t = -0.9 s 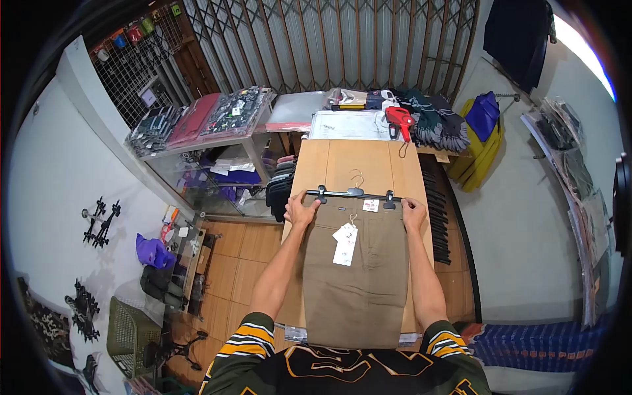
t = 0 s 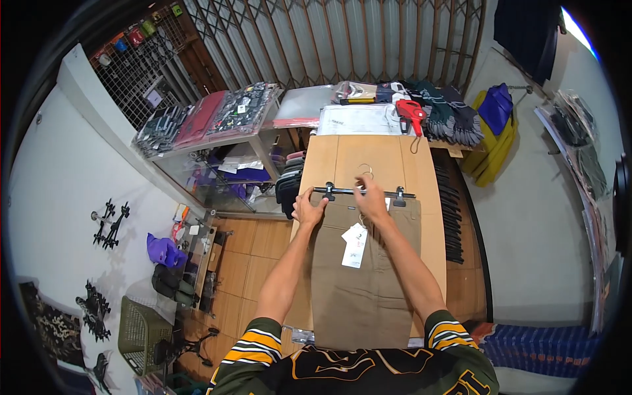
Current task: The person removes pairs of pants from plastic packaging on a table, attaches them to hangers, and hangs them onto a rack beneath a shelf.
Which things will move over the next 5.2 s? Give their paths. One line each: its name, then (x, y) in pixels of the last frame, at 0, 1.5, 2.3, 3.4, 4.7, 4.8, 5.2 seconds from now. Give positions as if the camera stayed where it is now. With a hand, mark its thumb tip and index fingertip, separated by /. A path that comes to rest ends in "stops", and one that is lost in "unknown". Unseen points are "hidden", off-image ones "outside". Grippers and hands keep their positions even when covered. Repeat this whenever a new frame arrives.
left hand: (327, 201)/(311, 188) (318, 194)/(313, 194) (321, 200)/(307, 190) (412, 166)/(397, 182) (410, 166)/(396, 180) (410, 167)/(396, 181) (409, 177)/(400, 179)
right hand: (358, 187)/(359, 179) (329, 178)/(331, 179) (406, 209)/(424, 199) (411, 206)/(413, 204) stops

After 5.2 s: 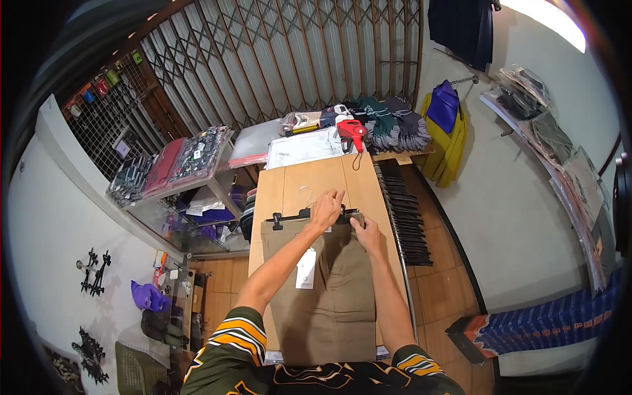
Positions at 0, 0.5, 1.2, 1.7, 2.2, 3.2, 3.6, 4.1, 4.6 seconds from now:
khaki pants with white tags: (322, 281) (322, 285) (309, 338) outside hidden hidden hidden hidden hidden
black clip hanger: (305, 214) (310, 215) (309, 274) outside hidden hidden hidden hidden hidden
left hand: (342, 194)/(336, 198) (274, 229)/(262, 227) (245, 280)/(252, 279) outside unknown
right hand: (352, 221)/(355, 221) (353, 224)/(353, 220) (381, 292)/(380, 285) outside unknown

